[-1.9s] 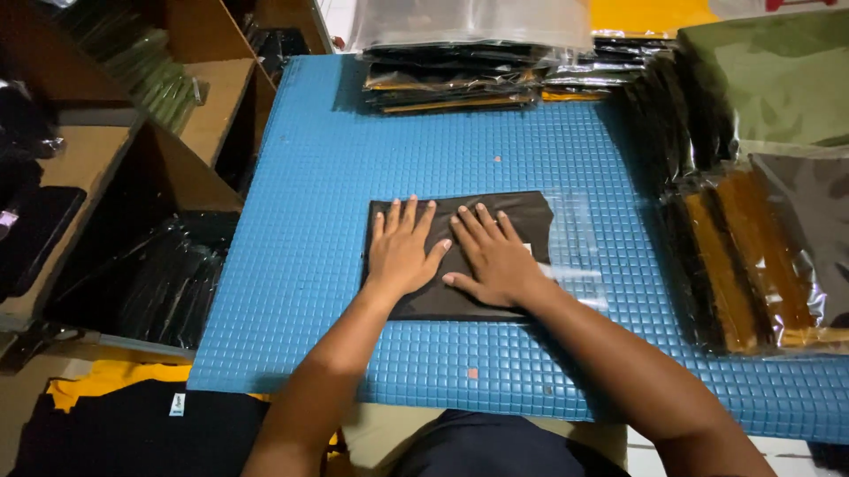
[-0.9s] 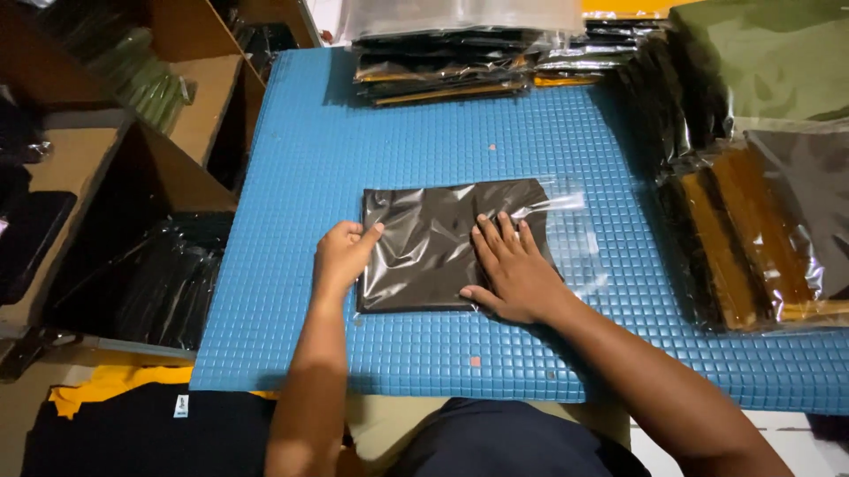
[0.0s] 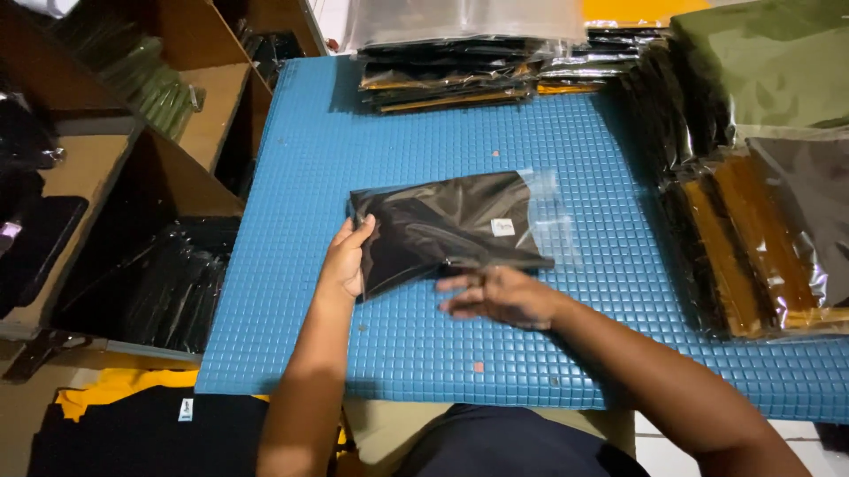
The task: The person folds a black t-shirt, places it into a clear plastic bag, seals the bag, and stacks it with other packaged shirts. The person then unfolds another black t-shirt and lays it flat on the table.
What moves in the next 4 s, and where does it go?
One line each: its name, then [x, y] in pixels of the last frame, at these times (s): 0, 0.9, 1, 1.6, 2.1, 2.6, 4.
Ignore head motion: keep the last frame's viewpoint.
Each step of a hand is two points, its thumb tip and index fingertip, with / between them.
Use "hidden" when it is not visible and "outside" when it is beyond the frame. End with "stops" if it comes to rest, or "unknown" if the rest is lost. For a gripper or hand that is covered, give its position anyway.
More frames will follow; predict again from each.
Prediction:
black t-shirt in clear plastic bag: [448, 232] [503, 211] [563, 197] outside outside outside outside
left hand: [370, 219]/[372, 213] [407, 210]/[406, 185] [443, 204]/[443, 174] [811, 168]/[738, 121] [761, 196]/[760, 172] [771, 190]/[779, 173] outside/[838, 149]
right hand: [486, 286]/[446, 272] [619, 211]/[645, 167] [703, 207]/[742, 161] outside outside outside [848, 201]/[847, 145]

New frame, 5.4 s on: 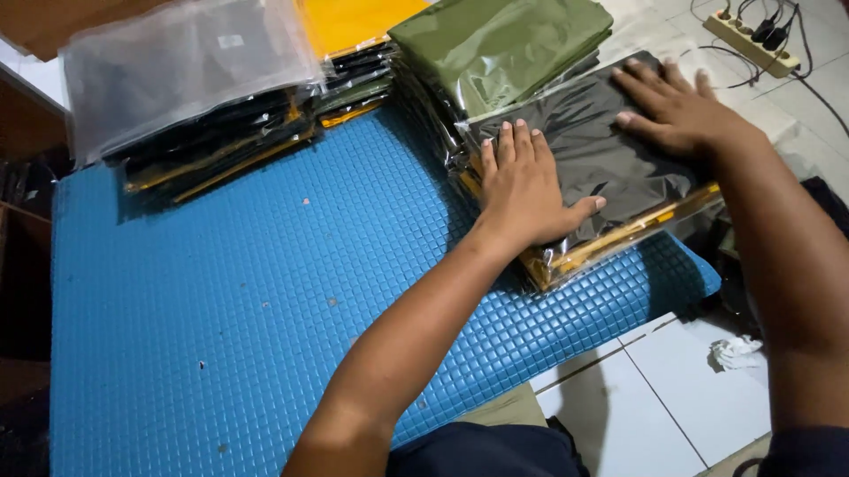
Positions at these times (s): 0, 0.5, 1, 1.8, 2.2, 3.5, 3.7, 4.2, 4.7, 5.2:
loose black t-shirt: hidden outside outside outside outside [326, 334] [335, 328] [328, 340] [328, 333] [319, 317]
left hand: [603, 200]/[534, 127] [487, 264]/[462, 204] outside outside outside [63, 306]/[80, 310] [116, 303]/[84, 329] [165, 301]/[125, 262] [154, 298]/[146, 282] [115, 320]/[103, 308]
right hand: [621, 116]/[615, 66] [534, 184]/[519, 128] [281, 450]/[239, 412] outside/[153, 476] outside [288, 277]/[316, 248] [307, 308]/[334, 245] [296, 288]/[305, 246] [282, 306]/[301, 299] [337, 288]/[334, 283]

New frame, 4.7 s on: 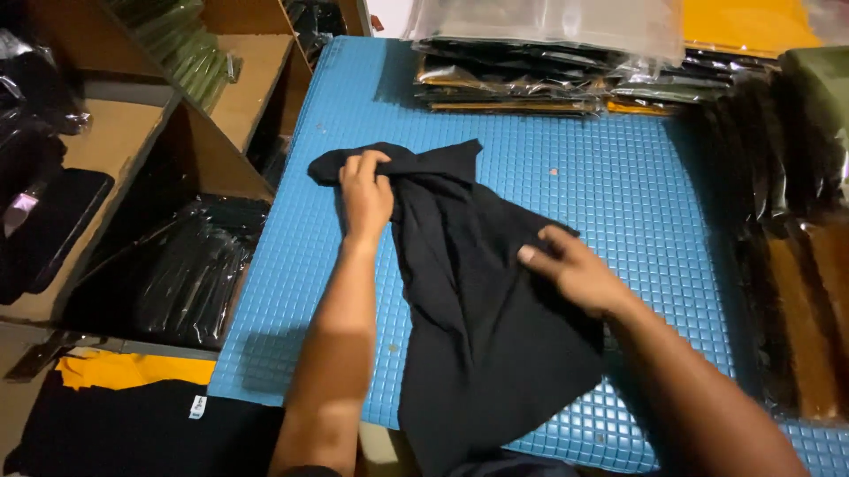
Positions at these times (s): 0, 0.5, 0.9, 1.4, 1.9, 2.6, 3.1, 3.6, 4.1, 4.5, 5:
loose black t-shirt: [484, 291] [484, 275] [531, 124] [522, 270] [514, 287] [479, 246] [487, 251] [487, 245] [480, 237] [470, 237] [471, 240]
left hand: [379, 178]/[387, 162] [351, 180]/[352, 165] [321, 89]/[325, 82] [324, 285]/[314, 324] [367, 208]/[337, 182] [363, 187]/[339, 206] [361, 199]/[357, 185] [360, 181]/[358, 168] [326, 232]/[318, 228] [305, 244]/[294, 254] [313, 247]/[287, 235]
right hand: [514, 255]/[525, 257] [554, 265]/[546, 258] [709, 110]/[724, 80] [652, 372]/[662, 352] [478, 232]/[493, 209] [417, 163]/[411, 160] [404, 202]/[390, 161] [428, 167]/[426, 156] [439, 122]/[439, 126] [358, 144]/[346, 116] [394, 311]/[394, 273]

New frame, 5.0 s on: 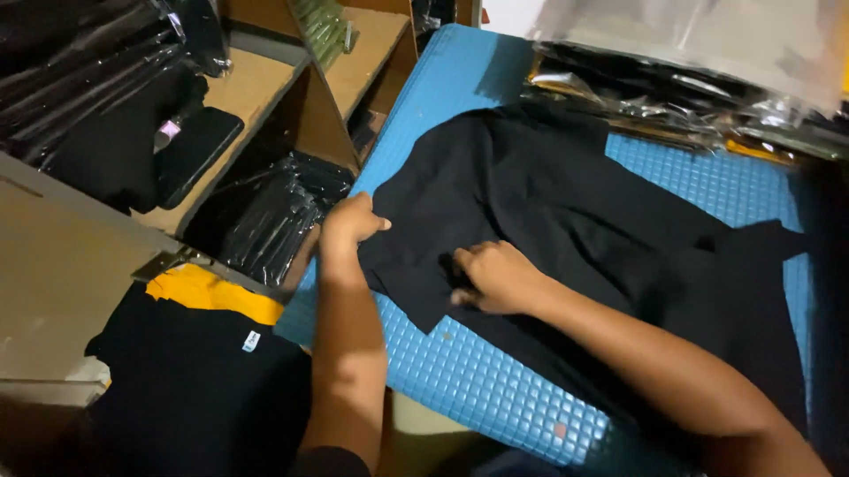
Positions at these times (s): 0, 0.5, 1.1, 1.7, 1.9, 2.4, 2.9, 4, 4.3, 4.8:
loose black t-shirt: [550, 252] [560, 279] [572, 296] [556, 318] [551, 318] [539, 300] [525, 288] [525, 277] [521, 286] [520, 282]
left hand: [388, 223]/[365, 206] [382, 217]/[363, 207] [440, 287]/[420, 239] [517, 208]/[507, 162] [499, 198]/[479, 162] [482, 199]/[449, 162] [478, 197]/[440, 157] [442, 200]/[419, 166] [429, 222]/[400, 185] [415, 197]/[387, 172]
right hand: [454, 301]/[461, 265] [455, 376]/[455, 336] [672, 419]/[717, 428] [643, 256]/[677, 232] [621, 252]/[660, 217] [536, 165]/[561, 135] [476, 72]/[467, 40] [431, 181]/[442, 143] [446, 182]/[455, 145] [601, 232]/[629, 194]

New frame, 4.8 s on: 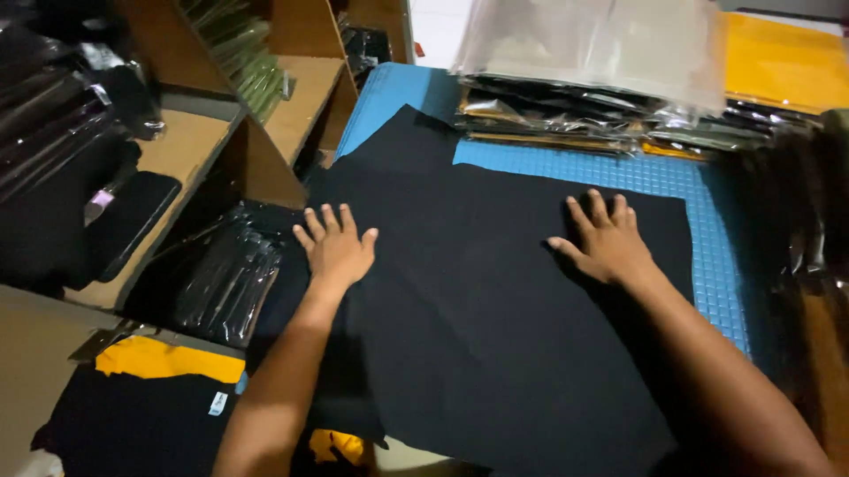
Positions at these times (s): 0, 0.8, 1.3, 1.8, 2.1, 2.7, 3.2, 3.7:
loose black t-shirt: [484, 298] [495, 279] [500, 281] [493, 295] stops
left hand: [372, 231]/[341, 210] [419, 215]/[397, 189] [387, 236]/[364, 202] [386, 287]/[366, 246] [463, 370]/[458, 309] [453, 249]/[434, 201] [413, 238]/[381, 208] [414, 183]/[386, 156]
right hand: [551, 240]/[570, 201] [595, 212]/[607, 176] [593, 223]/[631, 187] [634, 319]/[675, 274] [615, 417]/[645, 343] [591, 282]/[618, 236] [559, 256]/[583, 211] [563, 256]/[584, 206]

